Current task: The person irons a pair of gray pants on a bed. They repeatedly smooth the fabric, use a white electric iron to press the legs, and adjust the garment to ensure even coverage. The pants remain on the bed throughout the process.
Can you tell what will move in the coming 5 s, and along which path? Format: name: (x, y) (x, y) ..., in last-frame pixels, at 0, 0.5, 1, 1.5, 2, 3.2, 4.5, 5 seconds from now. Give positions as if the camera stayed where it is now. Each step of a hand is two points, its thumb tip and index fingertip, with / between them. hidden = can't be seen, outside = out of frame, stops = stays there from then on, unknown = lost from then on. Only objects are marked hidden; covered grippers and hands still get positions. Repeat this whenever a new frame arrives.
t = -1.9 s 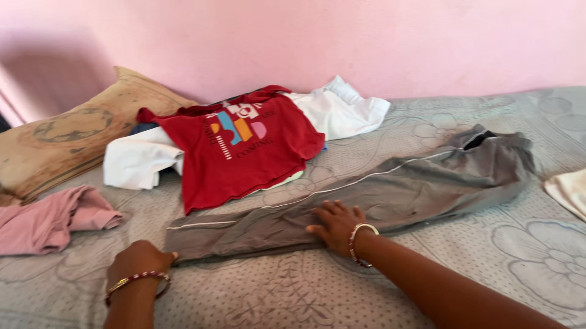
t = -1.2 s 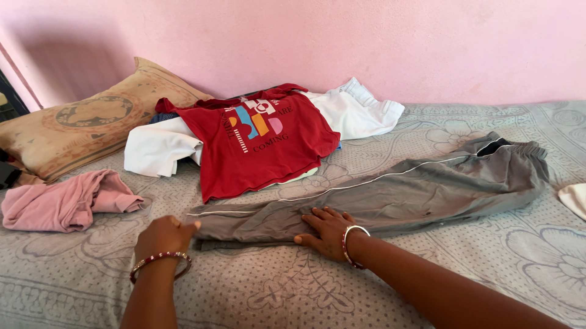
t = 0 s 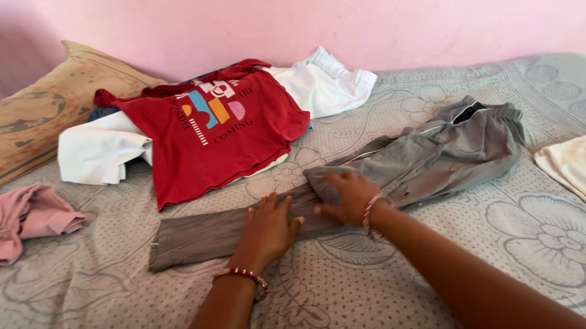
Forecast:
gray pants with white piping: (394, 174) (393, 184) (403, 183) (399, 175) (399, 180) (399, 173) stops
white electric iron: hidden hidden hidden outside outside outside outside (442, 167)
left hand: (301, 221)/(285, 197) (311, 220)/(297, 197) (312, 217)/(296, 195) (304, 182)/(296, 181) (323, 164)/(319, 163) outside/(553, 155) (411, 209)/(382, 180) (323, 230)/(299, 201)
right hand: (325, 206)/(326, 173) (505, 105)/(501, 87) (460, 176)/(462, 184) (443, 187)/(455, 197) (460, 198)/(466, 206) outside (577, 175)/outside (409, 161)/(444, 172)

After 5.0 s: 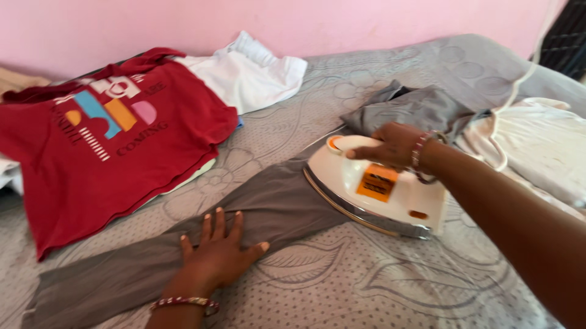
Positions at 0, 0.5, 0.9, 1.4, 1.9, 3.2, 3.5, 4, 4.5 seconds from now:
gray pants with white piping: (288, 196) (288, 196) (250, 217) (218, 235) (221, 244) (187, 260) (109, 299) (87, 311) (246, 247)
white electric iron: (377, 187) (270, 190) (267, 248) (244, 277) outside outside outside hidden hidden
left hand: (266, 244)/(238, 213) (236, 246)/(209, 216) (98, 266)/(60, 279) (58, 293)/(33, 303) (31, 286)/(27, 289) outside/(36, 295) outside/(42, 289) outside/(34, 314) outside/(7, 328)
right hand: (347, 157)/(381, 164) (290, 152)/(323, 157) (311, 183)/(346, 189) (255, 170)/(290, 172) (292, 194)/(328, 193) (269, 193)/(297, 190) (192, 204)/(227, 198) (194, 213)/(225, 206) (109, 247)/(159, 231)

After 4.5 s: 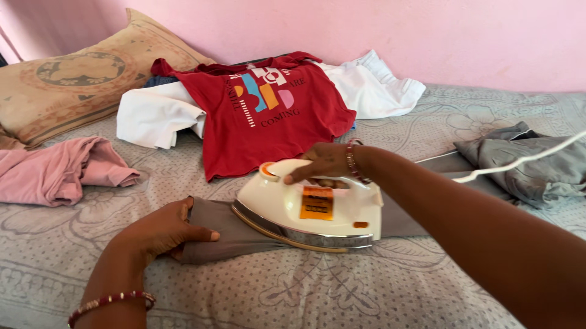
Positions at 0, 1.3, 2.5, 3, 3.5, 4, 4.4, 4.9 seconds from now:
gray pants with white piping: (398, 212) (365, 214) (323, 209) stops
white electric iron: (313, 207) (283, 204) (274, 212) (418, 230) (378, 204) (339, 185) (421, 200) (508, 203)
left hand: (220, 233)/(201, 214) (205, 248)/(167, 207) (133, 173)/(120, 157) (286, 228)/(265, 199) (294, 240)/(282, 227) (293, 238)/(273, 208) stops
right hand: (289, 181)/(313, 185) (255, 181)/(285, 182) (254, 190)/(276, 191) (396, 208)/(412, 213) (355, 181)/(375, 186) (315, 157)/(343, 161) (395, 168)/(423, 175) (481, 166)/(518, 182)

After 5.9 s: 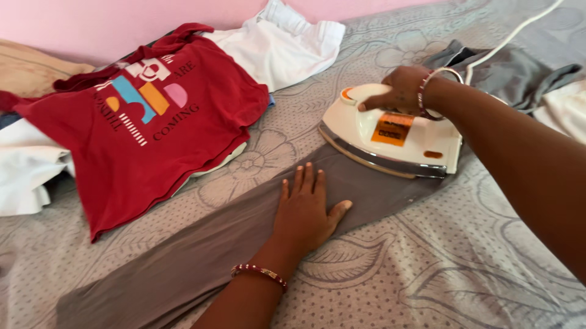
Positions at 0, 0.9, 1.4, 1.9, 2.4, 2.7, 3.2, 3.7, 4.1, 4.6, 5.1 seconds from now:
gray pants with white piping: (362, 190) (362, 190) (307, 188) (364, 170) stops
white electric iron: (392, 133) (507, 169) (414, 154) (331, 170) (353, 193) (420, 161) (512, 161) (433, 113) (422, 105) (516, 165) (404, 133)
left hand: (349, 204)/(319, 171) (359, 219)/(359, 216) (362, 229)/(355, 227) (276, 178)/(282, 184) (218, 169)/(202, 161) (316, 165)/(293, 151) (380, 198)/(344, 164) (380, 195)/(342, 161) (378, 194)/(340, 160) stops
right hand: (362, 112)/(391, 104) (468, 132)/(513, 144) (380, 134)/(406, 131) (286, 156)/(318, 152) (310, 181)/(338, 173) (387, 134)/(420, 130) (475, 117)/(523, 130) (409, 83)/(433, 79) (394, 78)/(430, 85) (481, 125)/(529, 142) (374, 105)/(407, 112)

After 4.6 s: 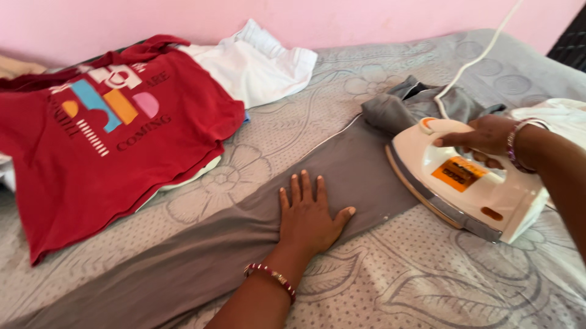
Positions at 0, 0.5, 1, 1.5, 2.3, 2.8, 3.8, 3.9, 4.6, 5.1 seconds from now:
gray pants with white piping: (348, 174) (348, 174) (348, 174) (348, 174) (348, 174) (348, 174) (378, 155) (376, 155) (375, 176) (360, 177)
white electric iron: (462, 178) (368, 145) (375, 152) (519, 200) outside outside outside stops
left hand: (352, 208)/(317, 176) (350, 207)/(313, 176) (347, 204)/(304, 170) (333, 201)/(310, 172) (426, 220)/(393, 186) (427, 219)/(394, 187) (423, 210)/(398, 186) (423, 209)/(398, 185) (329, 149)/(325, 152) (303, 188)/(280, 161)
right hand: (435, 143)/(471, 158) (346, 123)/(373, 130) (347, 129)/(379, 135) (463, 163)/(487, 163) outside outside (460, 131)/(462, 125) (461, 132)/(456, 123) (396, 176)/(374, 167) (413, 134)/(407, 127)

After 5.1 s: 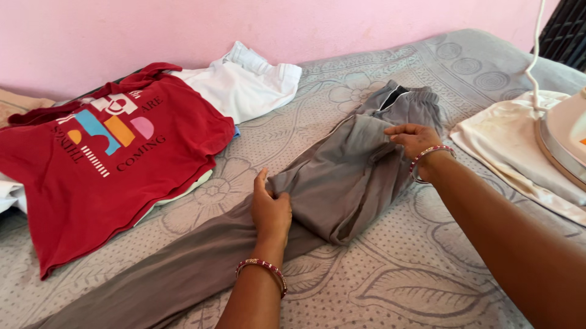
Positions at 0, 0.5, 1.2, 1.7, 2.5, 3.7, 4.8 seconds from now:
gray pants with white piping: (334, 183) (338, 172) (303, 187) (301, 185) (294, 198) (283, 203) (302, 192)
left hand: (286, 196)/(263, 172) (191, 167)/(227, 176) (88, 265)/(92, 290) (132, 284)/(100, 278) (116, 279)/(102, 287) (217, 261)/(212, 241) (403, 215)/(381, 163)
right hand: (390, 138)/(384, 132) (265, 207)/(239, 196) (242, 224)/(234, 223) (253, 221)/(246, 220) (239, 223)/(229, 222) (223, 263)/(221, 240) (472, 110)/(502, 94)

